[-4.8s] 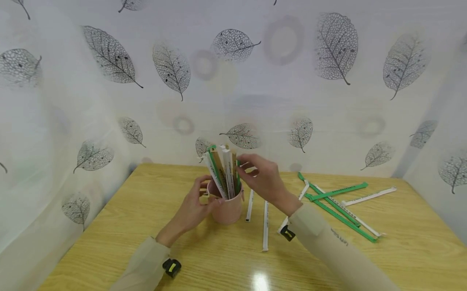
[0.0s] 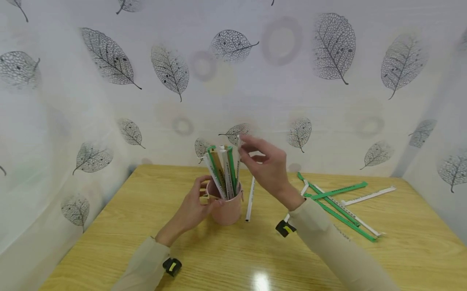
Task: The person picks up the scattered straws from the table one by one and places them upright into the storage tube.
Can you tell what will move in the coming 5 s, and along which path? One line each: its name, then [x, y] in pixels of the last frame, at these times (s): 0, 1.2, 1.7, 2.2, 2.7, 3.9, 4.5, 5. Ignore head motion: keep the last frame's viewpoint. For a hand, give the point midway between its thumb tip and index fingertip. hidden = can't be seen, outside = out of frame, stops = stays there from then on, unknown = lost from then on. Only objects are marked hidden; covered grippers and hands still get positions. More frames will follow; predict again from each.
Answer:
white wrapped straw: [251, 196] [251, 196] [251, 196] [264, 201] [263, 211] [277, 180] [273, 174] [264, 163]
right hand: [240, 146] [244, 162] [255, 206] [263, 218] [261, 233] [274, 175] [278, 157] [269, 138]

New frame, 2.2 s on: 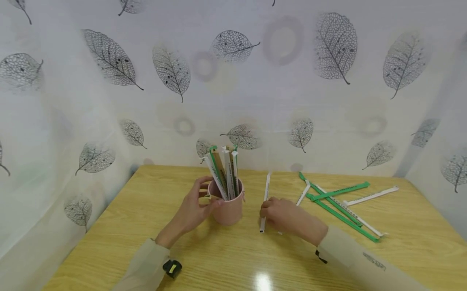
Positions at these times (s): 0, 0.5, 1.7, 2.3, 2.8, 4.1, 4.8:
white wrapped straw: [266, 201] [264, 212] [279, 180] [274, 174] [265, 164] [238, 173] [237, 172]
right hand: [265, 219] [263, 233] [275, 175] [279, 157] [270, 138] [240, 159] [252, 167]

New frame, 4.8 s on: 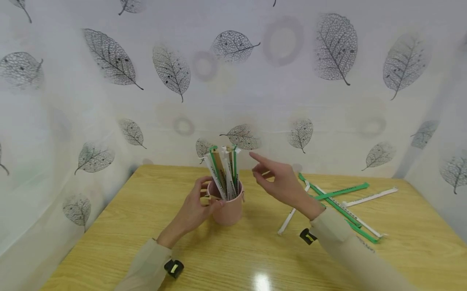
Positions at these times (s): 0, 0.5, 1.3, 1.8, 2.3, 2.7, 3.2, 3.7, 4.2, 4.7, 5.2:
white wrapped straw: [293, 212] [295, 208] [293, 209] [281, 204] [284, 196] [274, 175] [251, 157] [239, 168] stops
right hand: [252, 167] [280, 219] [280, 227] [275, 206] [279, 179] [275, 153] [260, 128] [244, 146] [239, 164] [240, 166] [253, 167]

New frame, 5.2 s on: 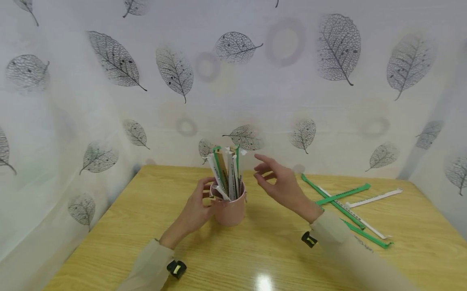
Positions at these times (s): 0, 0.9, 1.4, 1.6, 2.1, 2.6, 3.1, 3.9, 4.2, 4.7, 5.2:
green wrapped straw: [341, 195] [341, 196] [336, 197] [332, 198] [330, 199] [327, 195] [314, 180] [294, 172] [281, 166] [263, 156] [247, 160]
green wrapped straw: [350, 226] [350, 226] [344, 227] [340, 228] [336, 227] stops
green wrapped straw: [333, 202] [333, 202] [321, 199] [317, 201] stops
white wrapped straw: [352, 213] [352, 213] [321, 191] [325, 199] stops
right hand: [255, 168] [326, 198] [320, 210] [314, 212] [311, 215] [308, 203] [302, 177] [292, 151] [280, 142] [266, 126] [251, 132]

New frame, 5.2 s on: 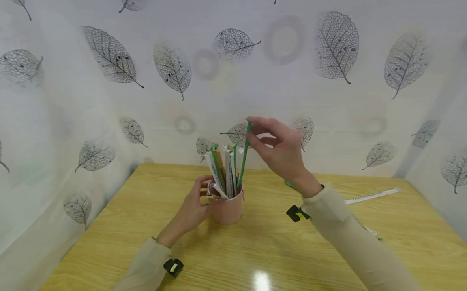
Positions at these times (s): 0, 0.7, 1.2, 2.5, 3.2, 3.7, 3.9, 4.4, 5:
green wrapped straw: [244, 158] [239, 176] [239, 176] [205, 184] stops
white wrapped straw: [373, 196] [373, 196] [373, 196] [373, 196] [356, 200] [333, 182] [344, 187] [322, 167] [280, 157]
green wrapped straw: [311, 198] [311, 198] [311, 198] [311, 198] [314, 207] stops
white wrapped straw: [322, 196] [322, 196] [322, 196] [322, 196] [331, 216] stops
right hand: [248, 130] [238, 162] [241, 169] [346, 202] [331, 205] [327, 180] [329, 170] [325, 146] [288, 129]

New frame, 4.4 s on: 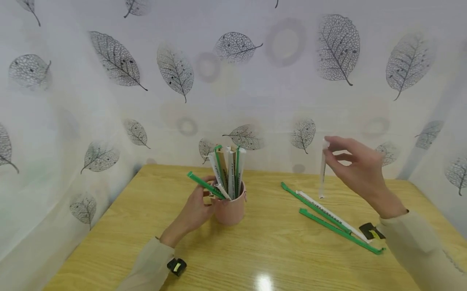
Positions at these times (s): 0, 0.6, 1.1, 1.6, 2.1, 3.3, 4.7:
white wrapped straw: [323, 168] [281, 158] [252, 154] [241, 167] [238, 176] stops
green wrapped straw: [340, 231] [340, 231] [340, 231] [340, 231] [340, 231] [340, 231] [298, 224]
white wrapped straw: [333, 216] [333, 216] [333, 216] [333, 216] [333, 216] [345, 225] [322, 202]
right hand: [327, 148] [289, 131] [261, 129] [243, 147] [237, 165] [302, 205] [292, 221]

